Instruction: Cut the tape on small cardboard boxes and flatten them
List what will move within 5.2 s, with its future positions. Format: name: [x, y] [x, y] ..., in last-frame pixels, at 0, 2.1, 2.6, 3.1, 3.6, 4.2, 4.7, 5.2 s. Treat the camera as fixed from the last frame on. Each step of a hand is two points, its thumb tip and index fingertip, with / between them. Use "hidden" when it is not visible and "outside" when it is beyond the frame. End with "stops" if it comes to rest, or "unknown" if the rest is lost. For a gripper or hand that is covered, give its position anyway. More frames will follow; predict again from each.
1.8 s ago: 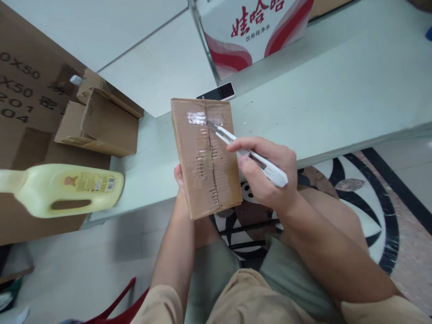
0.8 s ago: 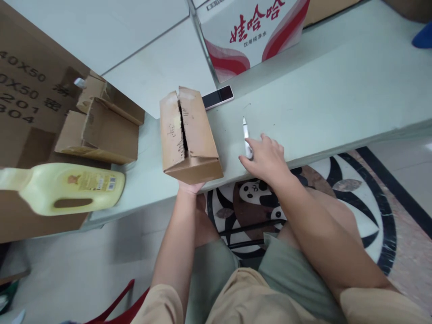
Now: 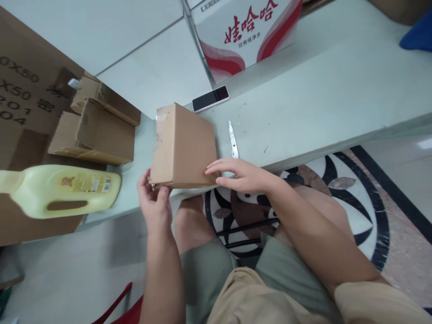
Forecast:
small taped cardboard box: [184, 148] [190, 164] [188, 188] [184, 190] [186, 173] [212, 120] outside outside
left hand: [163, 184]/[148, 173] [165, 199]/[162, 187] unknown
right hand: [216, 177]/[205, 174] [227, 143]/[232, 154] [229, 154]/[226, 158] [226, 157]/[230, 168] [227, 159]/[225, 139] [243, 136]/[252, 146] [392, 74]/[385, 96] [293, 60]/[295, 67]

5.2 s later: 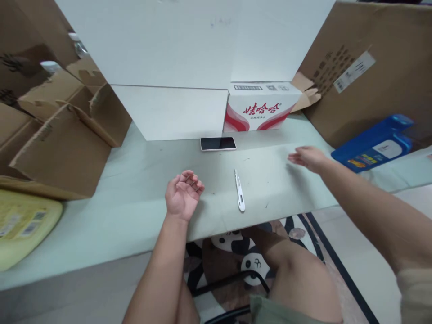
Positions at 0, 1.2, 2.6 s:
small taped cardboard box: [57, 155] [73, 173] [203, 180]
left hand: [181, 174]/[189, 175] [14, 259]/[35, 253] [163, 185]/[176, 195]
right hand: [289, 144]/[288, 148] [85, 186]/[100, 167] [244, 244]/[242, 197]

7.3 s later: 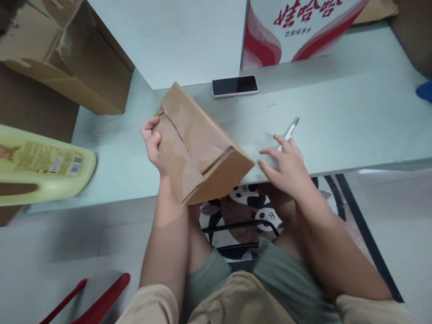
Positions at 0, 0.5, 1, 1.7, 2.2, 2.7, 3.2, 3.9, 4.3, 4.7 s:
white utility knife: [290, 133] [287, 142] stops
small taped cardboard box: [199, 146] [227, 123] [228, 124] [222, 136] [220, 132] [213, 136] [212, 113] outside [377, 7] [377, 7]
left hand: [155, 134]/[155, 124] [172, 125]/[183, 122] [188, 130]/[177, 124] [160, 133]/[187, 142] unknown
right hand: [258, 160]/[257, 154] [254, 166]/[273, 120] [253, 168]/[278, 123] [278, 144]/[278, 134] [288, 147]/[290, 133] [292, 136]/[304, 119] [282, 136]/[282, 142] outside [379, 54]/[396, 58] [192, 131]/[185, 123]

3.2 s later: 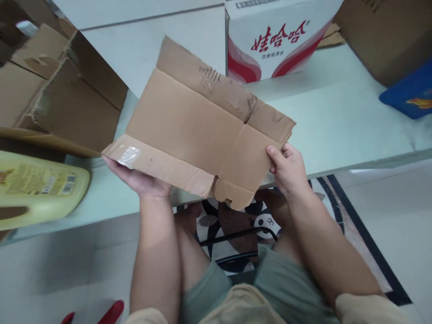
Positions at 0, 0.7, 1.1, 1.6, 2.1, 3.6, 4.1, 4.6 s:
small taped cardboard box: [203, 126] outside [339, 30] stops
small taped cardboard box: [61, 110] [61, 110] [61, 110] [61, 110] [88, 118] [193, 165] [213, 163] [210, 166]
left hand: [97, 148]/[141, 129] [162, 142]/[175, 139] [158, 139]/[172, 138] [106, 158]/[116, 162] [60, 189]/[63, 191] unknown
right hand: [265, 144]/[269, 149] outside [342, 69]/[357, 71] [185, 144]/[177, 137] [65, 139]/[68, 126] [243, 166]/[235, 164] [240, 200]/[221, 192] [261, 160]/[256, 151]

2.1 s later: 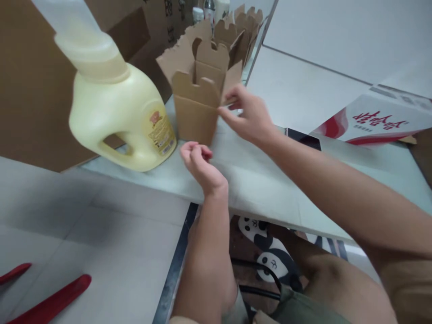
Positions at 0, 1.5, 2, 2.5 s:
small taped cardboard box: [199, 95] [261, 177] [280, 184] [265, 184]
right hand: [221, 111]/[224, 102] [349, 208]/[325, 199] [402, 246]/[353, 225] [374, 211]/[364, 201]

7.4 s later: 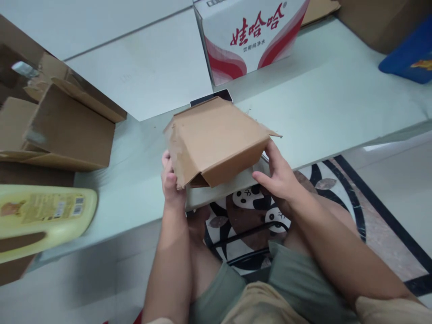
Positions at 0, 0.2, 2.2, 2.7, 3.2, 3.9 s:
small taped cardboard box: [219, 142] [220, 142] [212, 174] [212, 170] [212, 167] [218, 136]
left hand: [168, 173]/[181, 154] [155, 169]/[178, 156] unknown
right hand: [250, 174]/[254, 138] [253, 177]/[256, 154] [296, 130]/[279, 135] unknown

